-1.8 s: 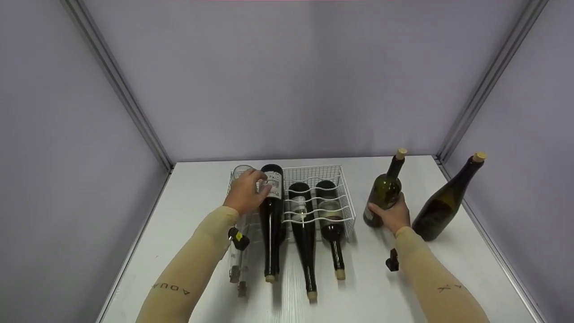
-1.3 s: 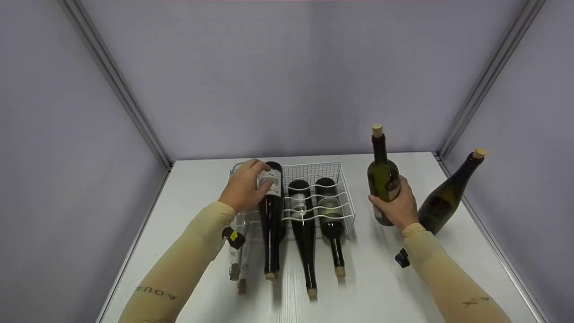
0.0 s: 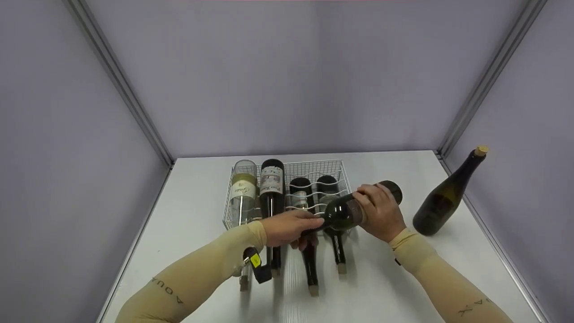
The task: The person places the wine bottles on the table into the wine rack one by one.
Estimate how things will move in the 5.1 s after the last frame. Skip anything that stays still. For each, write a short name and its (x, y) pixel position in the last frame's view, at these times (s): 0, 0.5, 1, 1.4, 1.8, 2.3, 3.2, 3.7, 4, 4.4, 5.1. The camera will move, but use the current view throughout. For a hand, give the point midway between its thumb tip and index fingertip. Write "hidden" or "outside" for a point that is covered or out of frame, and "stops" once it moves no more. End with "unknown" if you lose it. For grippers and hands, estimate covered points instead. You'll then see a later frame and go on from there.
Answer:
dark green wine bottle with beige label: (345, 212) (341, 213) (337, 211) (316, 197) (312, 202) (308, 206) (304, 206) stops
left hand: (321, 226) (321, 232) (317, 232) (309, 223) (311, 230) (314, 234) (308, 230) (308, 225) (306, 227) (309, 234) (310, 241)
right hand: (354, 200) (349, 202) (345, 203) (358, 187) (352, 180) (348, 181) (345, 187) stops

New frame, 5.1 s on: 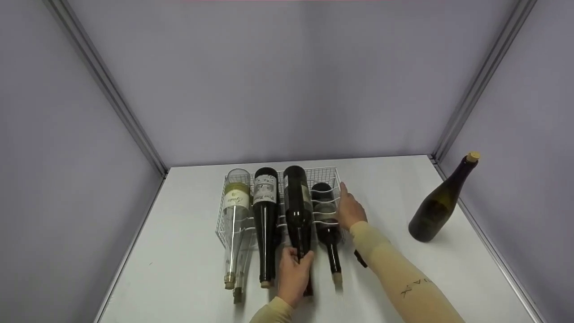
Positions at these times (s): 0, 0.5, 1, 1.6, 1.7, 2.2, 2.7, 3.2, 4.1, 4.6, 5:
left hand: (305, 251) (304, 251) (303, 253) (302, 250) (302, 251) (303, 250) (303, 249) (303, 250) (287, 263) (224, 199) (217, 191)
right hand: (339, 196) (340, 194) (340, 195) (340, 195) (340, 194) (339, 195) (340, 194) (340, 194) (346, 195) (455, 183) (475, 194)

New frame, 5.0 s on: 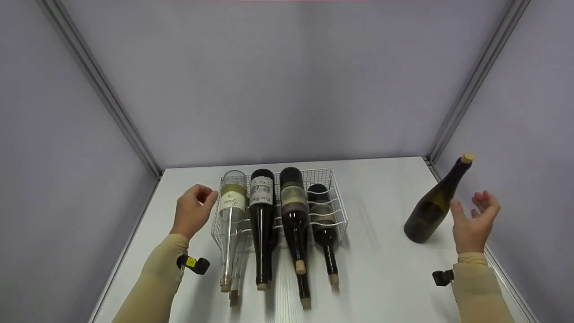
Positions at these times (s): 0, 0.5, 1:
left hand: (214, 193) (232, 188) unknown
right hand: (468, 195) (438, 205) unknown

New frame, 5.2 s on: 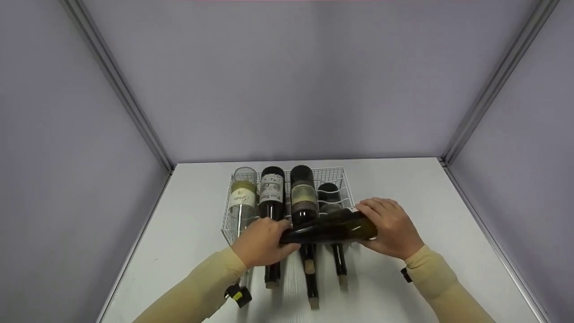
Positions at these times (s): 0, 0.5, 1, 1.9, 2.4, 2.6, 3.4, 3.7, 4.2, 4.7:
tapered olive-brown wine bottle with white label: (332, 228) (330, 226) (332, 225) (337, 210) (344, 213) stops
left hand: (290, 243) (292, 238) (296, 243) (320, 251) (348, 250) (353, 252) (351, 246) (347, 247) (353, 257) (354, 256)
right hand: (355, 222) (353, 221) (356, 217) (366, 189) (353, 203) stops

